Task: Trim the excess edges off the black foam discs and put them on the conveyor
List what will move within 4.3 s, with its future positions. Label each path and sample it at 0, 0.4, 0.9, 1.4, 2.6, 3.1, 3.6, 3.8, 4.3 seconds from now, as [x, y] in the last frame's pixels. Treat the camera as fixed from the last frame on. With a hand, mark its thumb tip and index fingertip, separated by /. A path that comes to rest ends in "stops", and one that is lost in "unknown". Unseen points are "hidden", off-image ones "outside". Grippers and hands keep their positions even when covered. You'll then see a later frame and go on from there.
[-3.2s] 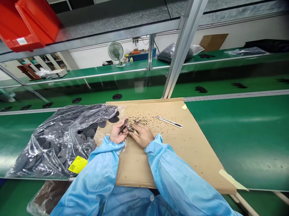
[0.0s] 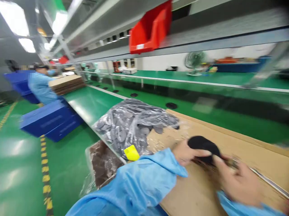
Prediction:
cream-handled cutting pliers: [233, 164] [232, 167] [234, 168] [226, 168] [246, 172] [245, 173] outside outside outside
stack of black foam discs: [204, 149] [194, 150] [193, 152] [190, 147] [182, 118] [191, 114] stops
left hand: [213, 156]/[209, 144] [214, 155]/[211, 148] [217, 160]/[216, 155] [208, 152]/[206, 149] [202, 123]/[200, 117] [226, 149]/[219, 139] [210, 158]/[203, 150] [211, 159]/[205, 152] [211, 162]/[216, 160]
right hand: [212, 157]/[217, 157] [218, 158]/[214, 157] [215, 161]/[215, 160] [215, 163]/[211, 155] [239, 163]/[232, 161] [232, 162]/[235, 160] [282, 173]/[278, 171] outside outside

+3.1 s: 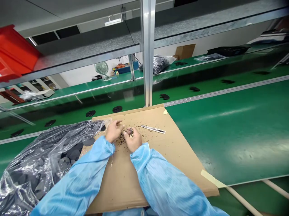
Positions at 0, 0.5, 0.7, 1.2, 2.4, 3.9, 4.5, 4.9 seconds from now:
cream-handled cutting pliers: [131, 133] [145, 124] [159, 106] [161, 97] [126, 140] [126, 124] [131, 134] [130, 134]
stack of black foam discs: [165, 97] [165, 97] [165, 97] [159, 97] [115, 144] [109, 131] [116, 136] [117, 136]
left hand: [124, 125]/[121, 121] [119, 137]/[117, 134] [119, 138]/[117, 135] [121, 139]/[121, 136] [116, 139]/[120, 135] unknown
right hand: [124, 132]/[126, 129] [139, 122]/[140, 121] [153, 107]/[154, 106] [160, 101]/[162, 99] [122, 140]/[122, 134] [117, 127]/[122, 125] [123, 135]/[126, 134] [122, 134]/[126, 135]

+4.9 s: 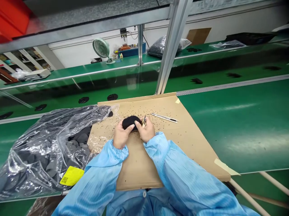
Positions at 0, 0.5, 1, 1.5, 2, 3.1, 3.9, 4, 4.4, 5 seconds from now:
cream-handled cutting pliers: [144, 122] [143, 123] [143, 122] [140, 127] [140, 124] [135, 126] [138, 123] [138, 124] [133, 129] [132, 132]
stack of black foam discs: [132, 123] [130, 125] [130, 124] [129, 125] [124, 122] [124, 122] [123, 120] [124, 121] [120, 125] [121, 127]
left hand: [134, 124]/[130, 118] [133, 125]/[129, 120] [131, 123]/[129, 119] [130, 122]/[131, 121] [126, 119]/[125, 118] [125, 119]/[124, 119] [123, 118]/[121, 115] [123, 118]/[122, 116] [122, 118]/[123, 117] [125, 120]/[125, 119]
right hand: [136, 121]/[140, 122] [133, 124]/[137, 121] [133, 124]/[136, 121] [134, 126]/[133, 125] [132, 127]/[135, 119] [136, 128]/[131, 123] [134, 125]/[133, 117] [133, 125]/[133, 117] [130, 132]/[128, 124] [130, 134]/[126, 128]

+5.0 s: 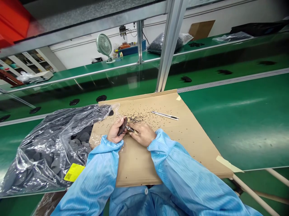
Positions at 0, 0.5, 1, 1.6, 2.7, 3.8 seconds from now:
cream-handled cutting pliers: [132, 130] [134, 130] [143, 122] [144, 121] [145, 121] [140, 122]
stack of black foam discs: [122, 126] [121, 125] [111, 125] [113, 125] [125, 95] [125, 95]
left hand: [125, 118]/[126, 117] [124, 118]/[125, 118] [119, 119]/[119, 123] [119, 118]/[120, 122] [134, 122]/[131, 119] [136, 125]/[135, 127]
right hand: [130, 132]/[126, 126] [132, 131]/[127, 128] [141, 116]/[137, 116] [142, 115]/[139, 115] [141, 115]/[140, 114] [133, 121]/[135, 118]

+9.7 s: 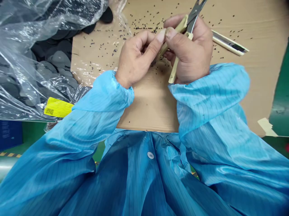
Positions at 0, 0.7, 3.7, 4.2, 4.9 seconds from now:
cream-handled cutting pliers: [184, 31] [190, 34] hidden [180, 24] [185, 28]
stack of black foam discs: hidden hidden outside [139, 22] [150, 33]
right hand: [166, 36]/[169, 27] [164, 35]/[170, 36] outside [162, 32]/[162, 19] [165, 25]/[170, 28]

